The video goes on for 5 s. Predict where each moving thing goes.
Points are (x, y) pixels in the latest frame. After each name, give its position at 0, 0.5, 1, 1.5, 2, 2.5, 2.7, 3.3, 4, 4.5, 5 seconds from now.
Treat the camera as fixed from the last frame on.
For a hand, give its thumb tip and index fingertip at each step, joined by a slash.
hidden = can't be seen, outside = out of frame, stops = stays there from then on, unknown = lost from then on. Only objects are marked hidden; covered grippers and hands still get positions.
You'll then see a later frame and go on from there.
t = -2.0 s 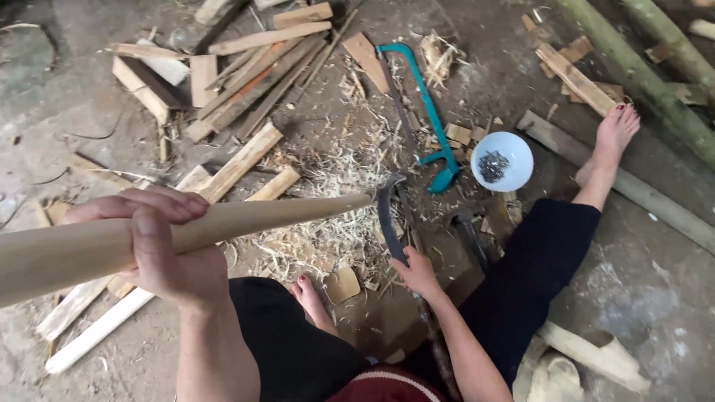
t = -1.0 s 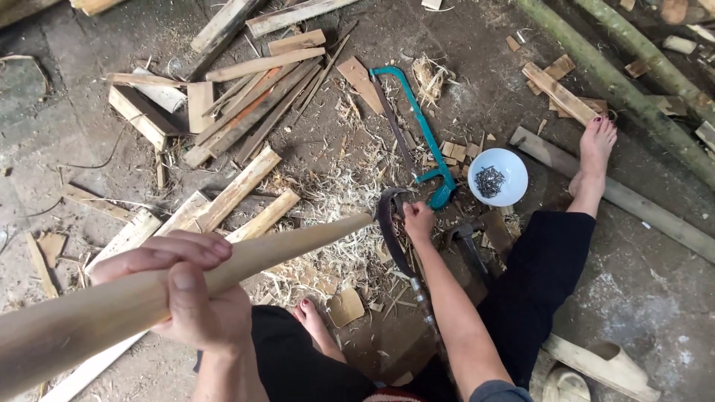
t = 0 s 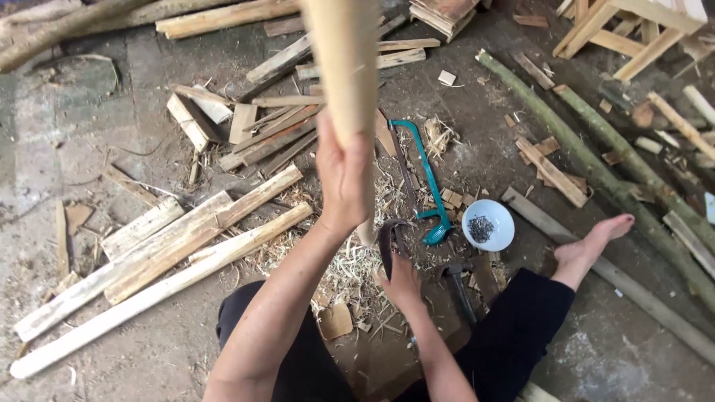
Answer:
long smooth wooden pole: (352, 117) (308, 120) (348, 136) (283, 175) (316, 183) (315, 186) (307, 182) (262, 187) (234, 194) (199, 131) (269, 126)
curved billhook knife: (390, 271) (404, 271) (399, 241) (378, 241) (385, 252) (378, 263) (371, 263) (374, 265) (356, 273) (411, 252) (694, 320)
left hand: (358, 137)/(361, 98) (356, 114)/(310, 88) (386, 140)/(363, 128) (324, 161)/(313, 158) (299, 160)/(286, 156) (292, 168)/(277, 165) (285, 163)/(275, 163) (217, 154)/(225, 167) (206, 157)/(207, 170) (232, 115)/(213, 112) (303, 103)/(290, 108)
right hand: (377, 276)/(390, 252) (396, 275)/(400, 276) (394, 244)/(397, 233) (380, 247)/(377, 247) (382, 252)/(379, 253) (374, 254)/(370, 260) (366, 260)/(366, 273) (364, 253)/(351, 257) (345, 276)/(349, 286) (412, 271)/(408, 262) (667, 333)/(671, 332)

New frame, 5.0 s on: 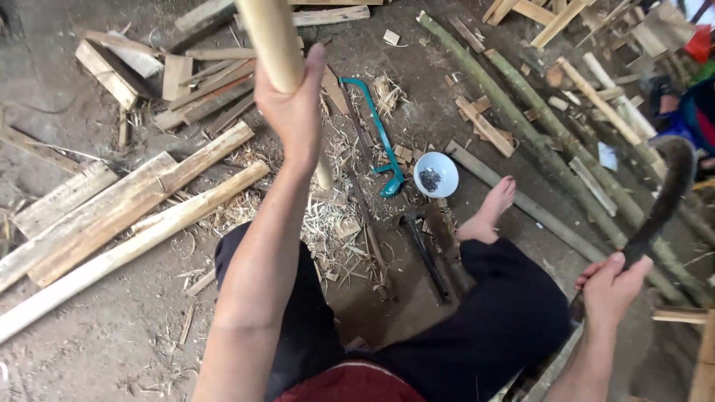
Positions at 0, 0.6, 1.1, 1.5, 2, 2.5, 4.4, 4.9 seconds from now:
long smooth wooden pole: (285, 74) (377, 88) (395, 132) (413, 137) (399, 155) (354, 209) hidden hidden
curved billhook knife: (637, 246) (421, 218) (397, 210) (393, 209) (398, 221) (395, 225) (397, 207) (399, 214)
left hand: (323, 49)/(306, 56) (402, 74)/(391, 76) (388, 123)/(389, 121) (405, 143)/(390, 129) (389, 162)/(375, 152) (368, 185)/(368, 187) unknown
right hand: (620, 257)/(623, 255) (423, 229)/(423, 234) (395, 212)/(394, 215) (393, 211)/(394, 215) (399, 225)/(399, 225) (397, 220)/(396, 224) (394, 210)/(401, 196) (390, 194)/(387, 186)

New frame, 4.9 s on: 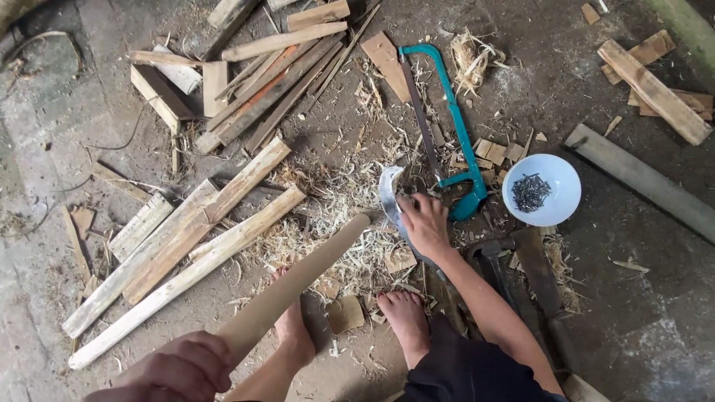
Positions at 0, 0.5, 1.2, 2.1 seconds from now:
long smooth wooden pole: hidden (231, 335) (240, 319) (240, 327)
curved billhook knife: (410, 239) (418, 253) (395, 249) (394, 262)
right hand: (400, 211)/(398, 198) (419, 263)/(426, 242) (390, 250)/(391, 262) (389, 264)/(389, 268)

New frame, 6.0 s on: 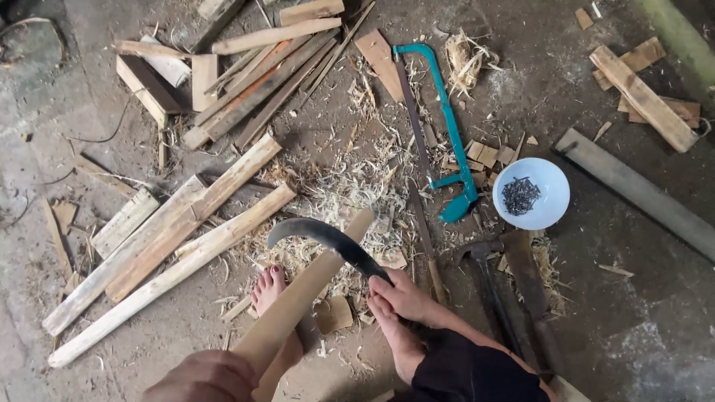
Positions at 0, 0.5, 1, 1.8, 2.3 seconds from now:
long smooth wooden pole: hidden hidden (248, 324) (238, 311) (246, 326)
curved billhook knife: (378, 275) (383, 248) (383, 235) (375, 238) (370, 245)
right hand: (391, 255)/(392, 273) (375, 266)/(380, 286) (378, 239)/(381, 251) (377, 243)/(377, 249) (372, 250)/(367, 250)

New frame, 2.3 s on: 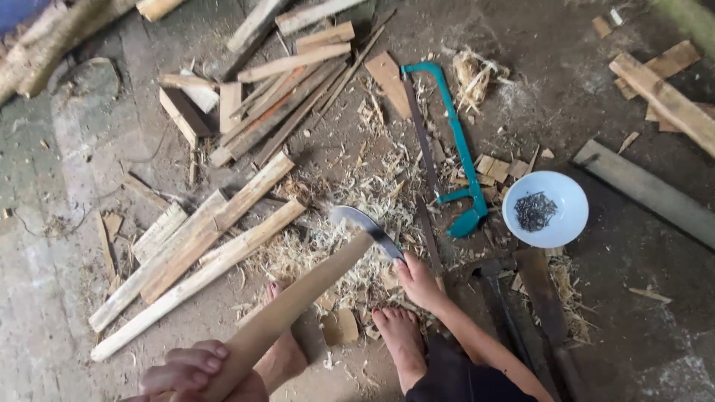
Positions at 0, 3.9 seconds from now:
left hand: (167, 386)/(162, 378) (156, 365)/(134, 363)

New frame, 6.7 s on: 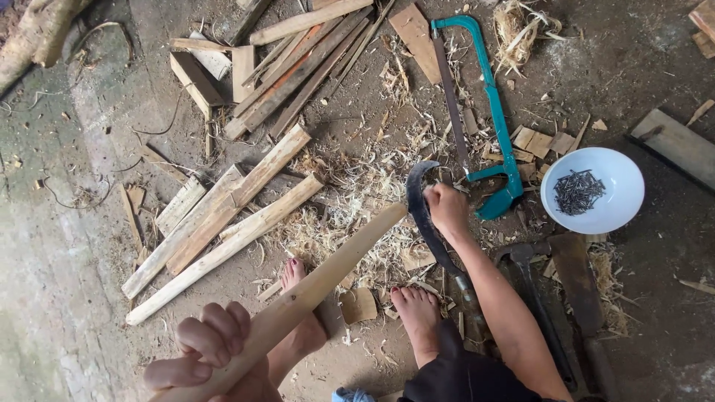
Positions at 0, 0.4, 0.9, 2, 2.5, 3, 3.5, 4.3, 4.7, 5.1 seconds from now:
long smooth wooden pole: (266, 329) (265, 336) outside outside outside outside outside outside outside outside
curved billhook knife: (439, 251) (447, 260) hidden (405, 395) outside (308, 392) outside (303, 401) (360, 348) outside
left hand: (203, 378)/(204, 379) (222, 389)/(209, 380) (145, 397)/outside outside outside outside outside outside outside outside
right hand: (428, 189)/(430, 201) (441, 262)/(452, 255) (440, 282)/(447, 274) (406, 394)/(408, 398) outside outside/(295, 401) outside outside/(278, 390) (337, 324)/(345, 345) outside

